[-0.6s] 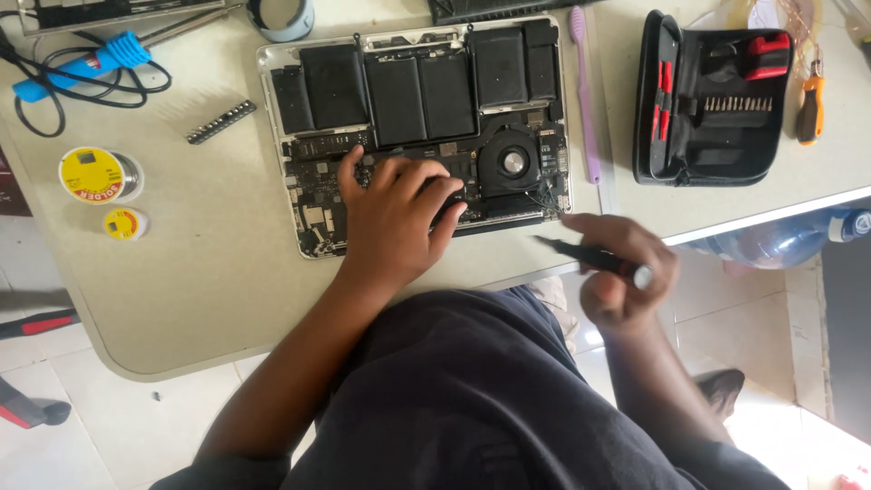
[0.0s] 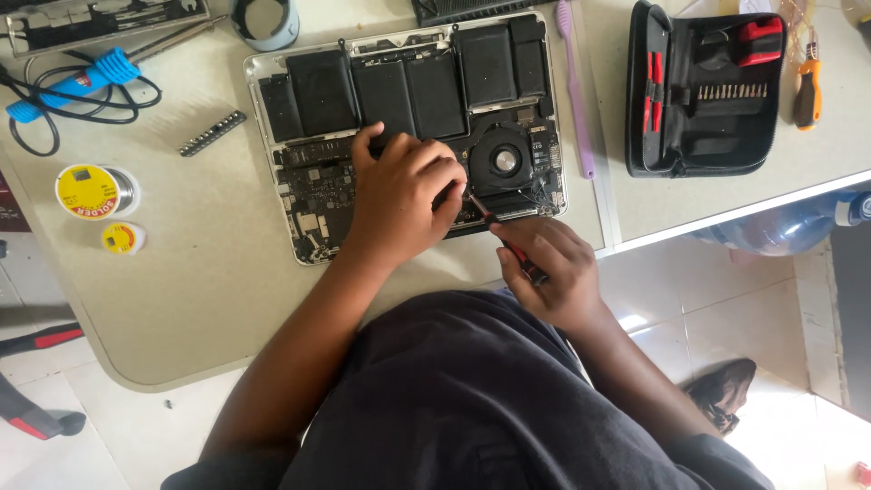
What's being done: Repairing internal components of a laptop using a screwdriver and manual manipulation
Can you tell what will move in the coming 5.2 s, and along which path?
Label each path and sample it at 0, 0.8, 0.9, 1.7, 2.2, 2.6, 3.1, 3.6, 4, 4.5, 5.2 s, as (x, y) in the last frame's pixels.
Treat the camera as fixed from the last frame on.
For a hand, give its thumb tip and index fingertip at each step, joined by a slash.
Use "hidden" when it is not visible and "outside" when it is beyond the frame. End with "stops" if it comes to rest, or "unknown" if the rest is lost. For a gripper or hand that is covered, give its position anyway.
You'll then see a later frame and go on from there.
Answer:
black and red precision screwdriver: (509, 244) (497, 244) (497, 244) (503, 229) (499, 232) (497, 233) (499, 232) (498, 231) (498, 232) (496, 232) (549, 202)
left hand: (460, 183)/(455, 185) (464, 179)/(455, 188) (463, 180)/(454, 188) (463, 180)/(457, 191) (465, 178)/(458, 191) (470, 178)/(459, 188) (467, 179)/(458, 192) (466, 178)/(460, 191) (469, 176)/(460, 189) (473, 177)/(464, 184) (475, 188)/(474, 182)
right hand: (496, 247)/(494, 234) (491, 257)/(490, 217) (493, 254)/(488, 216) (504, 248)/(488, 201) (509, 245)/(487, 202) (502, 249)/(484, 204) (507, 248)/(486, 203) (508, 246)/(488, 201) (503, 248)/(485, 201) (499, 250)/(484, 201) (511, 209)/(521, 177)

